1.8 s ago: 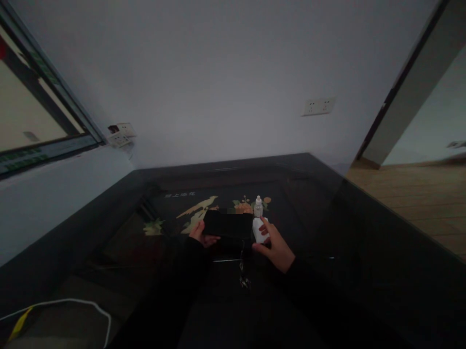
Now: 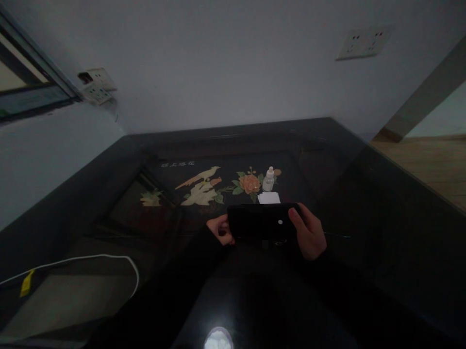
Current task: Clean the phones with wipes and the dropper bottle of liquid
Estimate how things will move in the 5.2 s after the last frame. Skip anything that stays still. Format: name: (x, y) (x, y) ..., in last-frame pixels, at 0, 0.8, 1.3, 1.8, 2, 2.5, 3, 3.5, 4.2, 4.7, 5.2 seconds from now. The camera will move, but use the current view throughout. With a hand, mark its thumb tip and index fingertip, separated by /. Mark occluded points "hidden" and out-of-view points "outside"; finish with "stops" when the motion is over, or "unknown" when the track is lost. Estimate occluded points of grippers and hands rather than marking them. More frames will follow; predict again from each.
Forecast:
black smartphone: (264, 222) (266, 221) (266, 222) (263, 228) (264, 227) (262, 228) (263, 226) (264, 230) (255, 219) stops
black phone case with charm: (265, 223) (267, 222) (266, 223) (264, 229) (264, 228) (263, 229) (263, 227) (265, 231) (256, 220) stops
left hand: (231, 238)/(236, 227) (233, 239)/(236, 227) (236, 235)/(240, 220) (232, 228)/(236, 223) (231, 228)/(237, 220) (231, 230)/(236, 224) (230, 225)/(236, 224) (230, 224)/(234, 224) (232, 240)/(228, 200) stops
right hand: (288, 208)/(285, 214) (291, 203)/(285, 206) (289, 206)/(286, 211) (286, 209)/(287, 219) (287, 208)/(288, 220) (285, 210)/(286, 220) (286, 207)/(284, 215) (286, 209)/(281, 207) (281, 212)/(274, 209) (280, 213)/(275, 207) (286, 209)/(278, 210)

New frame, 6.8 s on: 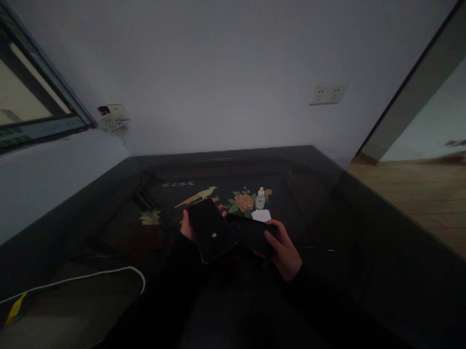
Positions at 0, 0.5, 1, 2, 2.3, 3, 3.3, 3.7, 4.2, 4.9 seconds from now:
black smartphone: (211, 230) (215, 227) (217, 226) stops
black phone case with charm: (251, 235) (245, 227) (243, 224) (234, 206) stops
white dropper cap of the bottle: (261, 191) (261, 191) (261, 191) (261, 191) (262, 189) (261, 188) (260, 189) (261, 188) (262, 188) (277, 195)
right hand: (265, 231)/(268, 223) (251, 248)/(253, 235) (245, 248)/(252, 242) (269, 201)/(270, 203) (257, 190)/(262, 186) (258, 190)/(258, 185) (258, 190)/(256, 188) (258, 190)/(258, 188) (259, 189)/(258, 189) (277, 192)/(276, 191)

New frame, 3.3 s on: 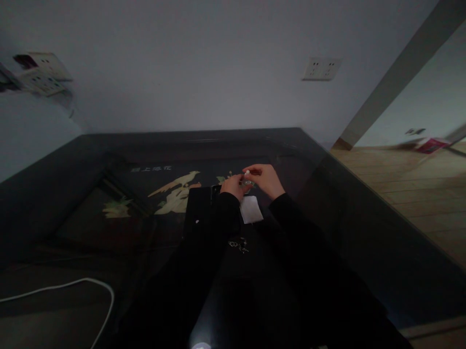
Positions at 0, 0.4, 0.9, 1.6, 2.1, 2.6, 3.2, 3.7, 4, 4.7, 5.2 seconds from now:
white dropper cap of the bottle: (248, 174) (248, 172) (249, 173) (267, 181) (259, 197) (262, 195) (254, 166) (247, 173) (248, 173) stops
right hand: (245, 175)/(243, 172) (245, 175)/(244, 173) (245, 173)/(245, 174) (268, 178)/(266, 176) (256, 197)/(256, 196) (261, 193)/(259, 193) (252, 166)/(250, 165) (246, 175)/(243, 174) (245, 175)/(245, 176) (261, 185)/(259, 178) (251, 178)/(253, 170)

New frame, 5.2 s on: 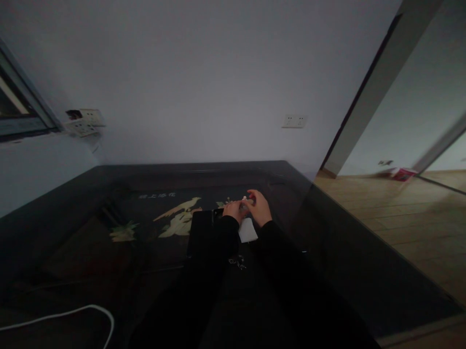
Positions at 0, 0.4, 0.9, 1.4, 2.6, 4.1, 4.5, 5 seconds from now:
black phone case with charm: (218, 215) (218, 215) (218, 215) (218, 215) (231, 246) (238, 261) (239, 264) (237, 261)
white wipe: (248, 231) (248, 231) (253, 244) (241, 244) (239, 236) (239, 243) (239, 243) (238, 248)
left hand: (247, 210)/(243, 204) (239, 217)/(233, 198) (232, 244)/(234, 231) (231, 245)/(231, 243) (214, 217)/(227, 224) (234, 261)/(233, 232) (236, 264)/(235, 233) (234, 263)/(235, 235)

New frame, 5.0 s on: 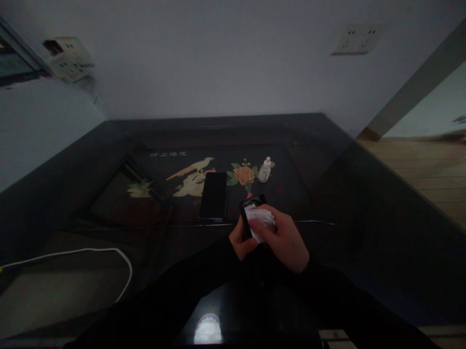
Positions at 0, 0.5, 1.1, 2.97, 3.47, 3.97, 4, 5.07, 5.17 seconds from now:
black phone case with charm: (256, 235) (250, 224) (258, 236) hidden (255, 233) (253, 230) (256, 236) (248, 228) (241, 218)
white wipe: (260, 222) (255, 226) (261, 219) (257, 241) (257, 224) (257, 224) (259, 221) (255, 229) (252, 238)
left hand: (255, 240)/(255, 204) (244, 230)/(241, 197) (257, 249)/(253, 201) unknown
right hand: (250, 221)/(248, 221) (248, 228)/(244, 225) (251, 219)/(247, 217) (248, 242)/(245, 238) (249, 227)/(248, 225) (249, 226)/(250, 225) (250, 223)/(251, 222) (247, 232)/(246, 232) (244, 240)/(243, 240)

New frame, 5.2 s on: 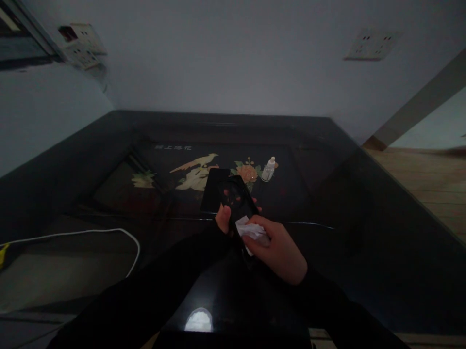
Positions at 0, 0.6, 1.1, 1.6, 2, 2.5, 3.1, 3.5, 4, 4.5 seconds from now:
black phone case with charm: (242, 213) (254, 231) (242, 211) stops
white wipe: (252, 234) (260, 220) (249, 241) (245, 246) (245, 247) (244, 248) (236, 249) (236, 251) (241, 250) (263, 215)
left hand: (225, 207)/(243, 194) (247, 229)/(258, 207) (228, 191)/(257, 196) (230, 191)/(257, 195) (231, 191)/(256, 196) (232, 194)/(256, 198) (233, 195)/(259, 201) (233, 195)/(258, 201) (233, 194)/(259, 200) (229, 192)/(251, 192)
right hand: (245, 234)/(243, 235) (250, 222)/(251, 221) (250, 244)/(240, 248) (245, 246)/(236, 251) (247, 246)/(236, 251) (243, 247)/(235, 252) (239, 249)/(230, 252) (241, 248)/(232, 252) (242, 247)/(235, 252) (256, 221)/(252, 222)

